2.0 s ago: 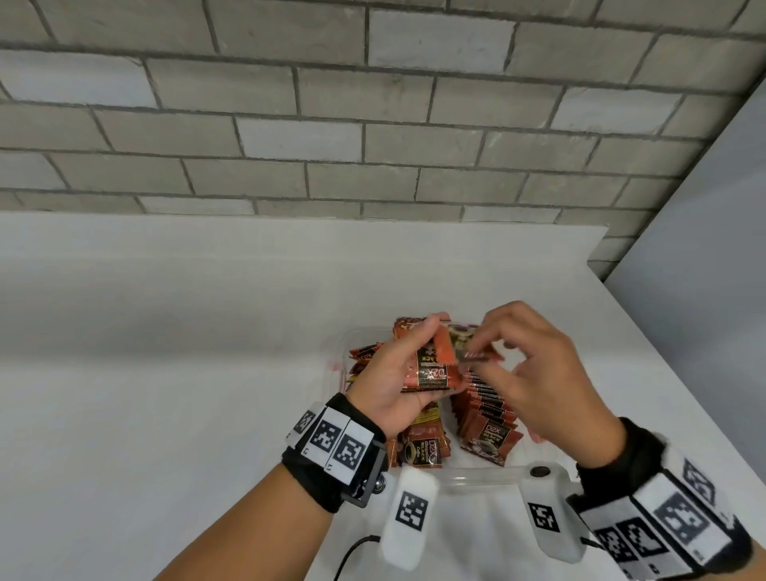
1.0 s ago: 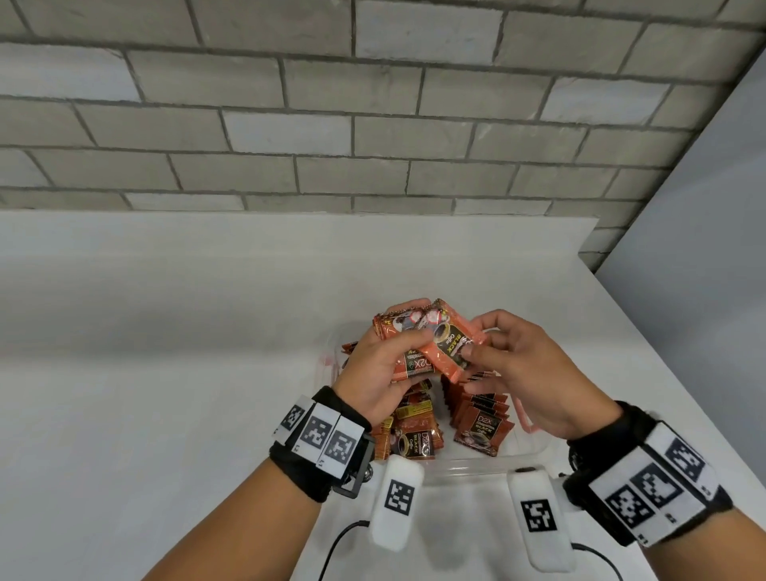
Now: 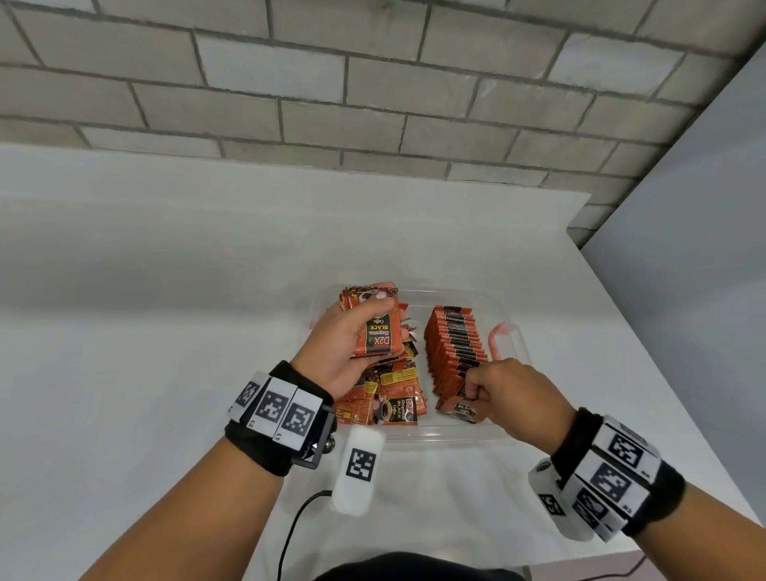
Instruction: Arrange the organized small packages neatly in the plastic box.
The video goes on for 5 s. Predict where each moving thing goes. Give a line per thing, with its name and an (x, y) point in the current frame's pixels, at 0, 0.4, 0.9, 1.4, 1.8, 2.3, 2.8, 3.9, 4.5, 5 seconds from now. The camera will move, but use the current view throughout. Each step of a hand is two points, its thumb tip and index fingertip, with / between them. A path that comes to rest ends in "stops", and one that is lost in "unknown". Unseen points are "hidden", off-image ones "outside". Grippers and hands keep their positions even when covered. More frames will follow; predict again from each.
orange coffee sachet: (376, 327) (375, 327) (373, 332) (373, 334) (378, 337) (420, 345) (441, 322) (462, 410) stops
orange coffee sachet: hidden hidden hidden hidden hidden (386, 339) (396, 346) (374, 343) (383, 344) (431, 329)
left hand: (394, 301)/(401, 295) (393, 303)/(400, 298) (390, 304)/(397, 303) (391, 304)/(397, 306) (388, 319)/(400, 314) (428, 331)/(430, 305) (426, 339)/(431, 307) (390, 313)/(401, 300) (387, 320)/(404, 303) (411, 309)/(426, 311)
right hand: (475, 398)/(470, 401) (476, 394)/(472, 397) (481, 377)/(477, 383) (473, 380)/(477, 380) (472, 361)/(483, 358) (432, 339)/(436, 307) (459, 329)/(456, 317) (481, 392)/(484, 397) (472, 367)/(484, 367) (429, 333)/(450, 321)

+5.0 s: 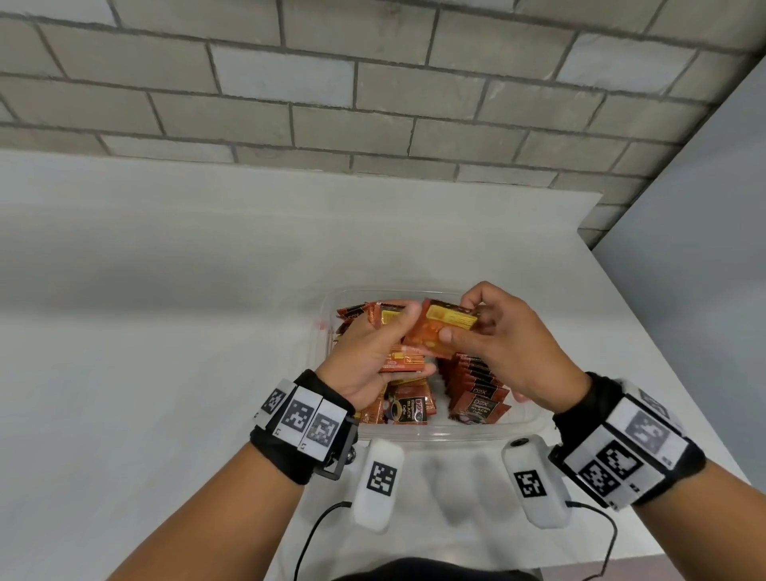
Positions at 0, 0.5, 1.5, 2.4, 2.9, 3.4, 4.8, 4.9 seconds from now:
orange coffee sachet: (440, 328) (423, 338) (474, 411) (484, 411) (484, 411) (484, 411) hidden hidden
orange coffee sachet: (399, 344) (383, 329) (394, 334) (406, 344) (457, 322) (454, 351) (482, 411) (487, 412)
left hand: (420, 309)/(435, 311) (423, 333)/(425, 304) (413, 309)/(422, 306) (412, 325)/(423, 318) (434, 308)/(445, 315) (444, 344)/(451, 324) (413, 326)/(426, 322) (422, 331)/(428, 324)
right hand: (439, 333)/(459, 321) (434, 340)/(438, 303) (491, 402)/(497, 401) (486, 363)/(497, 365) (468, 332)/(480, 330) (466, 339)/(468, 300) (497, 415)/(500, 402) (501, 391)/(509, 384)

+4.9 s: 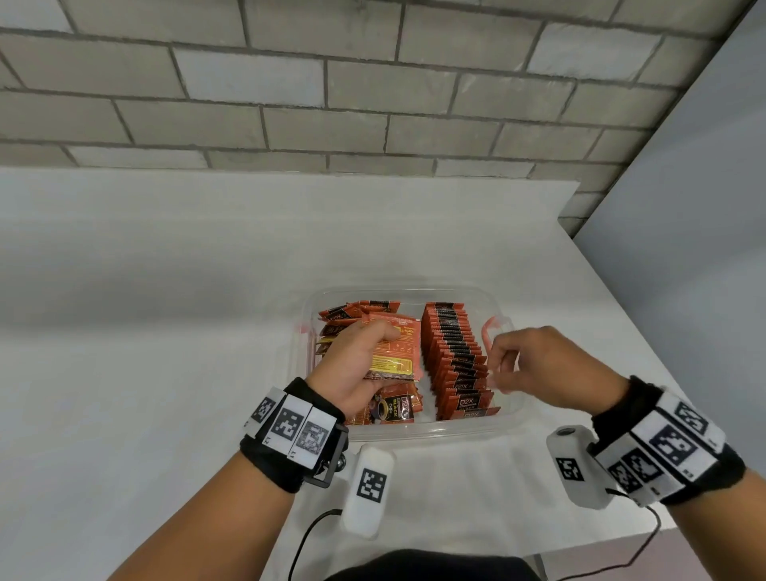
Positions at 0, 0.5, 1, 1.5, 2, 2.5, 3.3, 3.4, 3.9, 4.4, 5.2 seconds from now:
orange coffee sachet: (395, 350) (434, 353) (439, 312) (428, 339) (454, 333) (466, 403) (465, 408) stops
orange coffee sachet: hidden (401, 327) (408, 352) (394, 323) (412, 343) (406, 352) (412, 354) (412, 355) (410, 354) (434, 335) (486, 340)
left hand: (402, 330)/(408, 322) (443, 336)/(446, 324) (415, 304)/(436, 312) (422, 322)/(425, 293) (441, 337)/(442, 315) (430, 317)/(431, 320) (435, 320)/(433, 326) (435, 321)/(432, 327) (418, 336)/(426, 327) (419, 293)/(432, 310) (445, 313)/(447, 316)
right hand: (484, 384)/(491, 377) (450, 342)/(450, 325) (461, 322)/(470, 322) (442, 347)/(448, 327) (465, 338)/(469, 320) (478, 397)/(461, 396) (491, 397)/(485, 411) (490, 396)/(484, 411) (473, 387)/(469, 387) (456, 336)/(459, 332) (506, 329)/(495, 308)

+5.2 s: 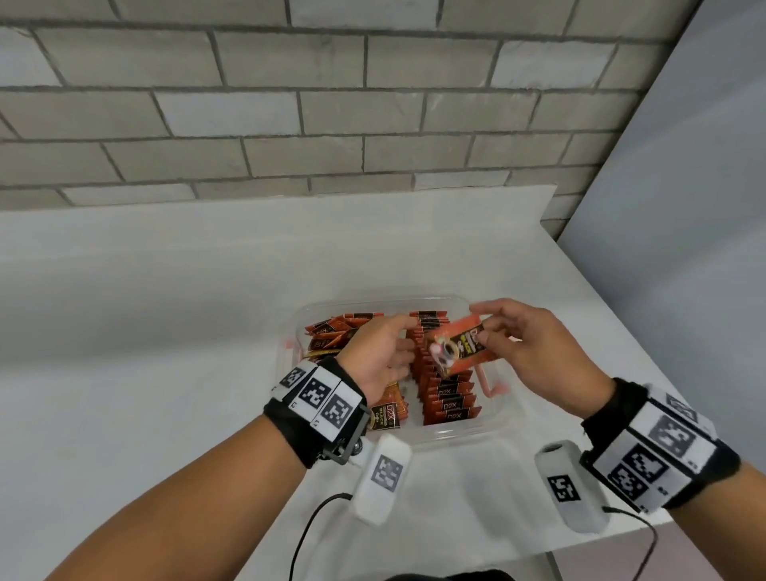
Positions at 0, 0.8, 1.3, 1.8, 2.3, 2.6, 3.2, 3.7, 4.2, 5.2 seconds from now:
orange coffee sachet: (461, 345) (446, 413) (443, 416) (452, 416) hidden hidden hidden hidden hidden hidden
left hand: (420, 322)/(422, 325) (432, 351)/(433, 370) (436, 353)/(436, 373) (421, 339)/(429, 365) (429, 340)/(436, 374) (432, 343)/(443, 374) (432, 331)/(445, 369) (430, 329)/(444, 363) (427, 321)/(443, 356) (430, 324)/(443, 351)
right hand: (479, 333)/(467, 314) (459, 404)/(448, 407) (458, 409)/(451, 415) (467, 317)/(468, 340) (453, 330)/(447, 359) (453, 334)/(442, 359) (456, 333)/(438, 361) (451, 330)/(435, 360) (443, 320)/(431, 346) (439, 325)/(425, 357)

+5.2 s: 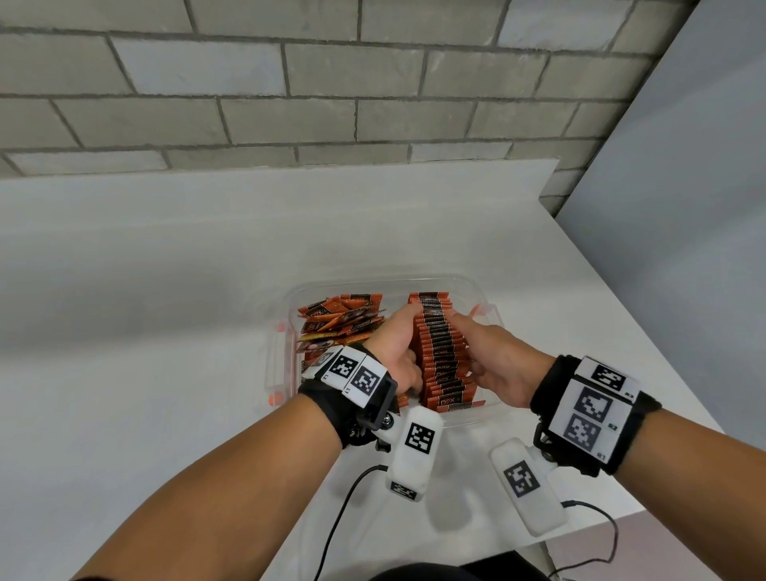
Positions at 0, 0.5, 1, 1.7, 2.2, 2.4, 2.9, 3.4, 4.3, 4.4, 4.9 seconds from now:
bunch of orange coffee sachets: (340, 327) (340, 327) (340, 327) (320, 334) (311, 341) (316, 349) (345, 339) (363, 338) (362, 316) (363, 320) (378, 318)
left hand: (434, 308)/(448, 337) (347, 274)/(366, 285) (284, 339)/(280, 311) (279, 337)/(282, 312) (279, 337)/(279, 314) (279, 337)/(280, 313) (280, 336)/(278, 313) (282, 284)/(284, 275) (369, 302)/(398, 269) (364, 307)/(385, 260) (381, 306)/(404, 291)
right hand: (443, 309)/(427, 343) (423, 314)/(430, 310) (353, 305)/(361, 322) (336, 318)/(345, 321) (318, 327)/(324, 331) (326, 335)/(331, 331) (357, 338)/(376, 315) (370, 328)/(375, 303) (376, 305)/(368, 269) (376, 312)/(378, 265) (387, 313)/(393, 265)

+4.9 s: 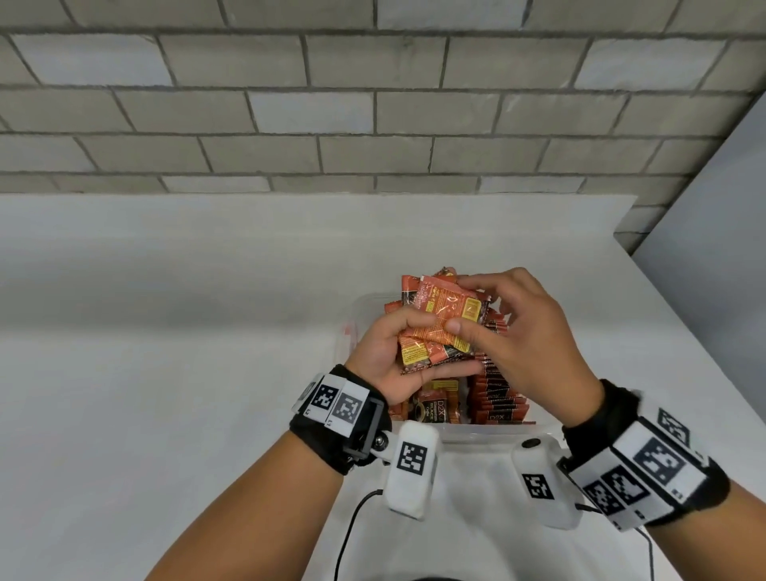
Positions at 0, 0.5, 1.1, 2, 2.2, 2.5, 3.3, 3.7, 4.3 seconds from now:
left hand: (442, 314)/(464, 304) (445, 332)/(459, 318) (436, 320)/(441, 295) (441, 313)/(446, 302) (442, 313)/(450, 308) (434, 339)/(440, 311) (418, 315)/(427, 299) (430, 320)/(429, 304) (425, 326)/(428, 297)
right hand: (447, 321)/(456, 279) (489, 309)/(484, 268) (476, 307)/(488, 317) (480, 316)/(478, 298) (470, 319)/(467, 299) (476, 330)/(465, 316) (478, 318)/(471, 304) (467, 327)/(457, 305) (485, 321)/(471, 305)

